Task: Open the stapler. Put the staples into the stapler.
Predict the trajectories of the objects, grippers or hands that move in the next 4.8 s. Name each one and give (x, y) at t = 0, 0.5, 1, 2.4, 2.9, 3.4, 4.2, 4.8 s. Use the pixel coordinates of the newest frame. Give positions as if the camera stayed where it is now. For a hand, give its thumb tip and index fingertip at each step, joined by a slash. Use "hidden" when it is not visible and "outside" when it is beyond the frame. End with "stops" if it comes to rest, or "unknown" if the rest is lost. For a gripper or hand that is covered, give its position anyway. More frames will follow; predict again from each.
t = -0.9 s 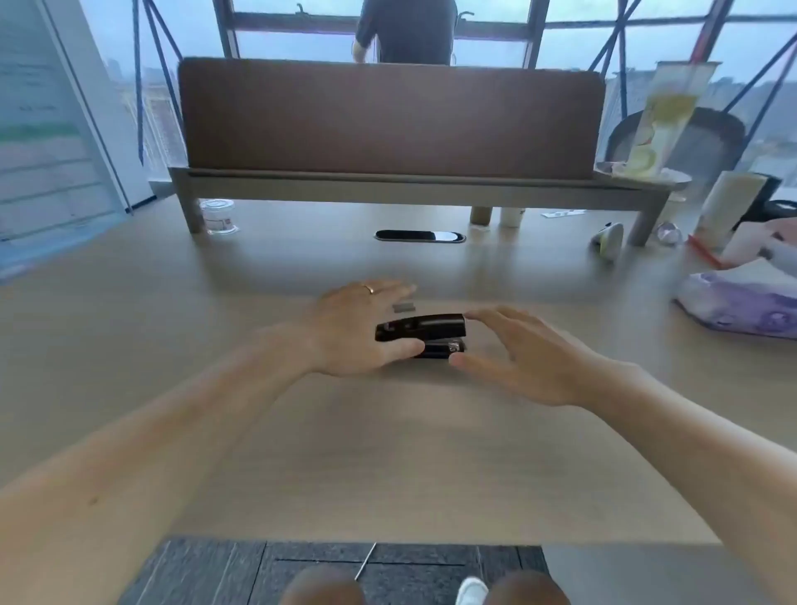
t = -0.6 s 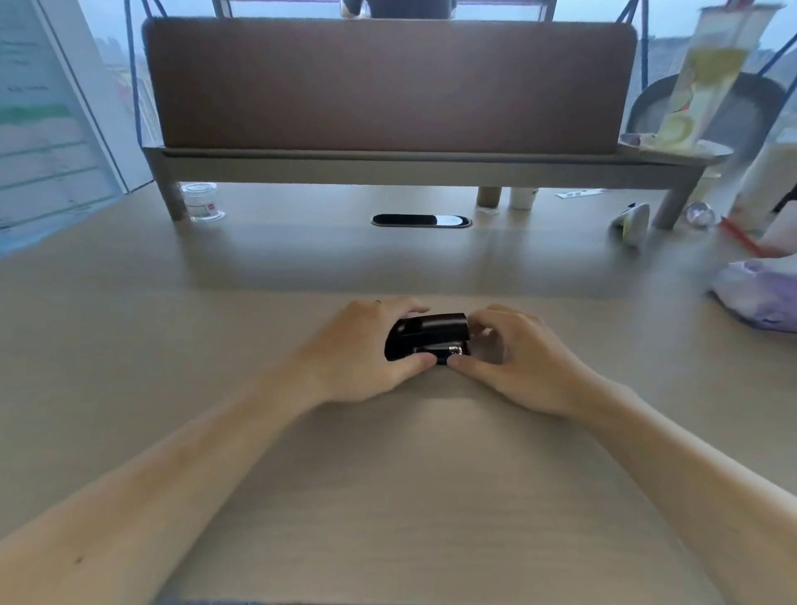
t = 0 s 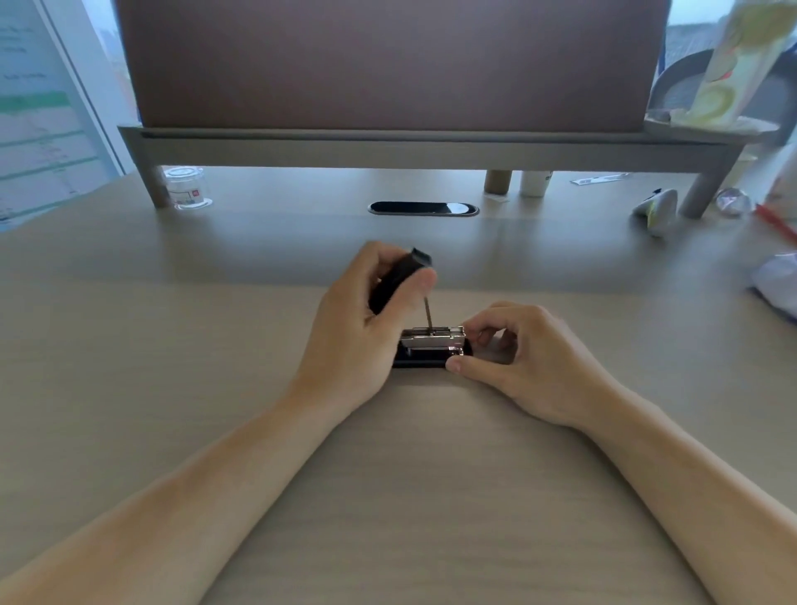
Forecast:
black stapler: (418, 339) (406, 340) (399, 343) (414, 351) stops
silver strip of staples: (397, 300) (397, 300) (397, 300) hidden (414, 306) (441, 316) (450, 315) (433, 304)
left hand: (425, 271)/(418, 276) (273, 257)/(284, 245) (348, 345)/(351, 327) (407, 299)/(403, 290) (421, 310)/(423, 307) (438, 321)/(435, 301) (435, 312)/(430, 313) (420, 306)/(424, 304)
right hand: (447, 364)/(460, 348) (452, 359)/(465, 346) (454, 360)/(464, 343) (465, 324)/(465, 326) (463, 312)/(460, 301) (450, 327)/(451, 313) (448, 324)/(455, 315) (452, 333)/(462, 308)

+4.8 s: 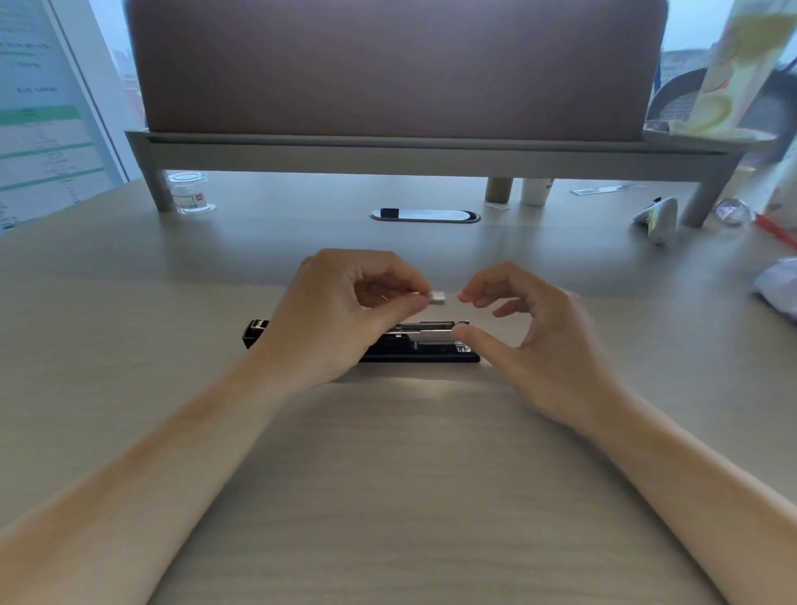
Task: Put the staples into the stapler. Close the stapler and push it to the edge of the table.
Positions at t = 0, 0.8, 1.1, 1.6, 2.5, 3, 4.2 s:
black stapler: (408, 344) (415, 347) (419, 344) (421, 343) (407, 339) (424, 328) (427, 330)
silver strip of staples: (435, 298) (440, 323) hidden hidden hidden hidden hidden
left hand: (421, 302)/(426, 299) (430, 321)/(442, 319) (425, 328)/(438, 319) (428, 339)/(420, 333) (367, 328)/(367, 257) (446, 341)/(442, 318) (447, 308)/(409, 301)
right hand: (454, 330)/(464, 305) (457, 340)/(458, 335) (458, 340)/(463, 333) (457, 341)/(468, 330) (458, 341)/(463, 306) (458, 341)/(474, 286) (439, 355)/(470, 278)

